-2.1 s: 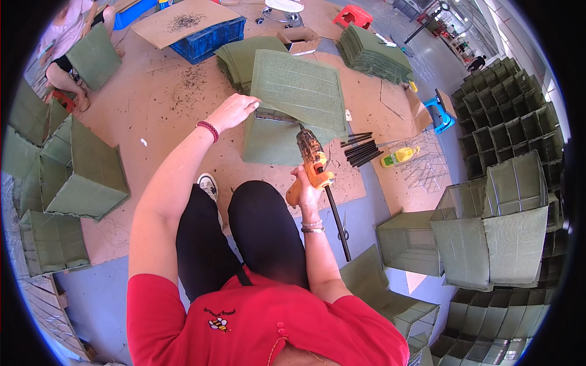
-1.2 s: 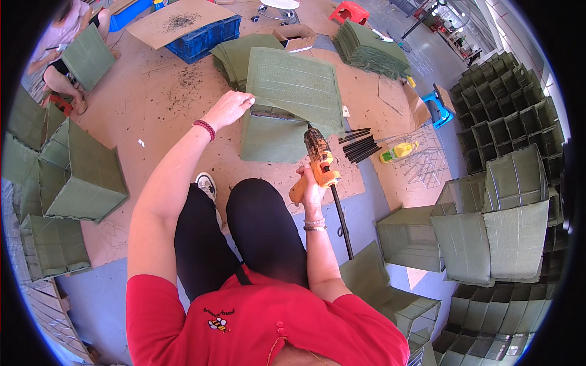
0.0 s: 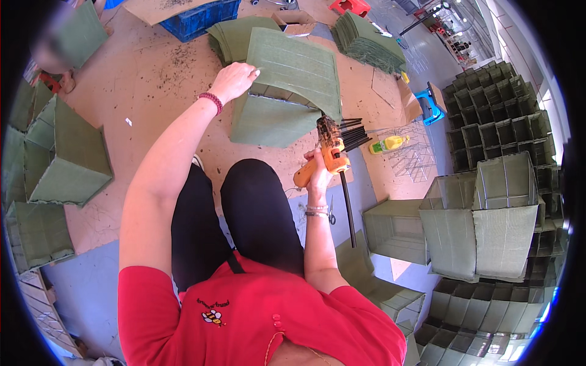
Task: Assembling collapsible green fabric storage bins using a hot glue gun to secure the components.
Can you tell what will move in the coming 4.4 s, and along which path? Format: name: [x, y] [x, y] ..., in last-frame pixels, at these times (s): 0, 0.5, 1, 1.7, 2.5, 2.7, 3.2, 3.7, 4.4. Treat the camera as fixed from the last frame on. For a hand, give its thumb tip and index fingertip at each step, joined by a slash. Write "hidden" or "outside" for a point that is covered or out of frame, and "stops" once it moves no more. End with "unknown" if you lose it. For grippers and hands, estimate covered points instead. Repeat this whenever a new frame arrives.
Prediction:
orange hot glue gun: [331, 149] [339, 151] [351, 151] [354, 153] [351, 153] [351, 153] [349, 153] [346, 153] [342, 150]
green fabric storage bin: [287, 89] [282, 90] [276, 94] stops
right hand: [317, 149]/[315, 152] [326, 151]/[324, 153] [341, 149]/[337, 154] [346, 149]/[340, 153] [342, 148]/[337, 153] [341, 148]/[337, 154] [338, 149]/[335, 153] [335, 149]/[332, 152] [331, 147]/[327, 152]

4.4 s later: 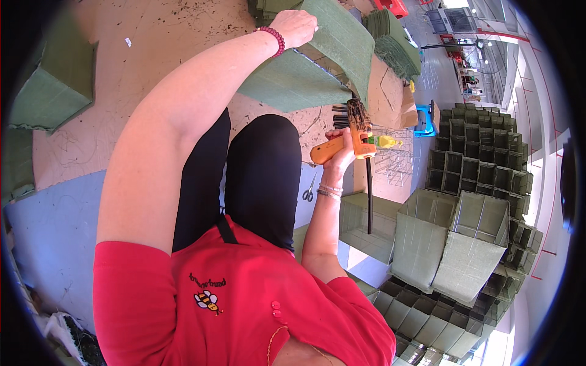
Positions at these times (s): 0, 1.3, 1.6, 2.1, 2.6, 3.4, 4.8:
orange hot glue gun: [357, 135] [348, 127] [345, 125] [342, 122] [338, 119] [332, 114] [311, 96]
right hand: [348, 129]/[341, 132] [336, 123]/[334, 123] [332, 121]/[329, 123] [328, 118]/[324, 120] [323, 117]/[321, 120] [317, 113]/[311, 118] [293, 103]/[291, 105]

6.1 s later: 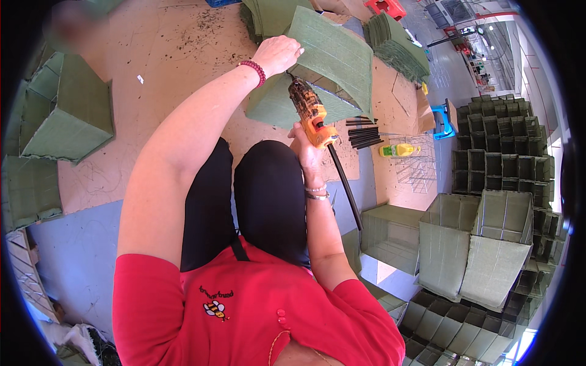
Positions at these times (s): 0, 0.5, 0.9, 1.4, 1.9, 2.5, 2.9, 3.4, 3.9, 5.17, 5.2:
orange hot glue gun: [311, 116] [314, 120] [310, 116] [310, 112] [325, 138] [349, 186] [360, 161] [353, 144] [368, 157] [368, 151] [368, 151]
green fabric storage bin: [316, 73] [317, 73] [318, 73] [318, 74] [319, 76] [331, 74] [327, 71] [323, 73] [321, 76] [312, 79] [312, 79]
right hand: [295, 125]/[296, 127] [299, 127]/[298, 131] [295, 125]/[295, 128] [295, 122]/[295, 127] [311, 144]/[310, 142] [346, 185]/[342, 179] [368, 164]/[355, 152] [359, 144]/[357, 134] [372, 156]/[367, 148] [376, 153]/[365, 144] [375, 153]/[364, 144]

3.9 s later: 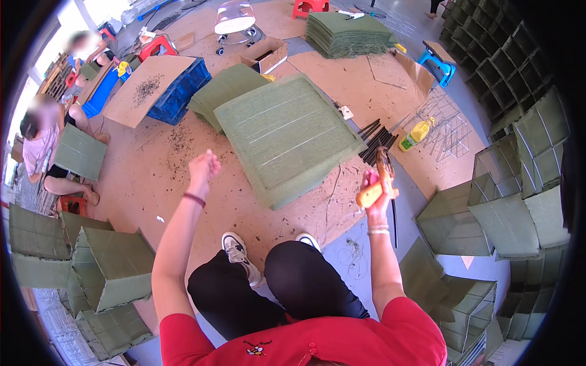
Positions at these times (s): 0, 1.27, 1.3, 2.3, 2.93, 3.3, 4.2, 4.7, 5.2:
orange hot glue gun: [382, 181] [371, 185] [372, 186] [367, 193] [350, 205] [337, 210] [309, 220] [331, 230] [336, 204]
left hand: [213, 148]/[217, 157] [219, 114]/[219, 115] [219, 114]/[219, 115] [257, 170]/[252, 179] stops
right hand: [384, 179]/[376, 172] [380, 183]/[365, 180] [379, 183]/[365, 180] [370, 190]/[362, 187] [352, 201]/[343, 198] [340, 209]/[331, 205] [311, 221]/[303, 217] [335, 232]/[324, 224] [341, 208]/[330, 203]

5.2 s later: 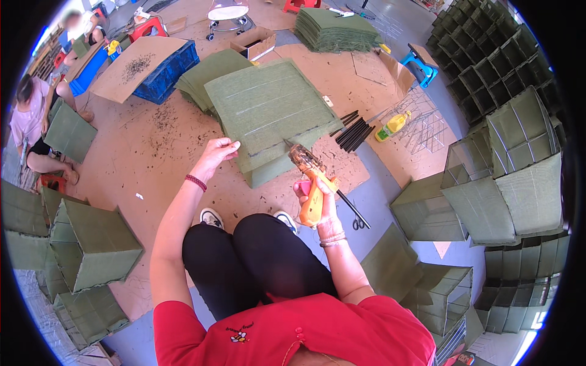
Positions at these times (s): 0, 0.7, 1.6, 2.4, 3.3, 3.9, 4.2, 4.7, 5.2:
orange hot glue gun: [314, 176] [348, 158] [335, 164] [312, 174] [346, 122] [317, 174] [322, 170] [364, 171] [349, 196]
right hand: [319, 179]/[309, 175] [351, 155]/[344, 151] [340, 162]/[332, 158] [315, 176]/[306, 170] [348, 121]/[346, 115] [324, 177]/[313, 169] [327, 169]/[318, 158] [359, 168]/[360, 159] [339, 208]/[340, 193]

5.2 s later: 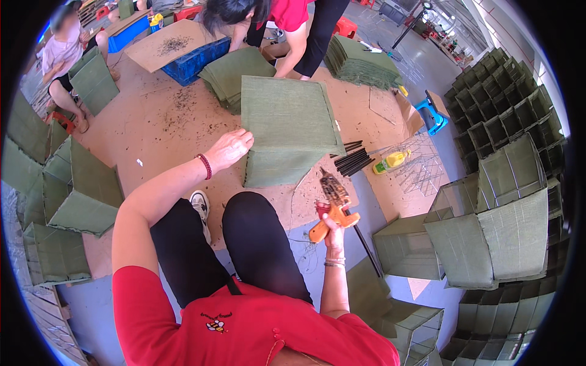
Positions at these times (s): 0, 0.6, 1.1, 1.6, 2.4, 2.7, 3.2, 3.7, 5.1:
orange hot glue gun: [336, 207] [302, 203] [324, 229] [323, 231] [343, 237] [346, 237] [346, 239] [346, 241] hidden
left hand: [241, 149]/[248, 141] [244, 138]/[247, 135] [242, 136]/[242, 131] [224, 109]/[223, 105] [164, 56]/[162, 59] [139, 5]/[139, 7] unknown
right hand: [324, 215]/[328, 203] [290, 212]/[292, 204] [310, 229]/[314, 224] [312, 230]/[317, 228] [335, 236]/[336, 233] [339, 236]/[340, 234] [327, 179]/[320, 181] [304, 168]/[295, 175] unknown

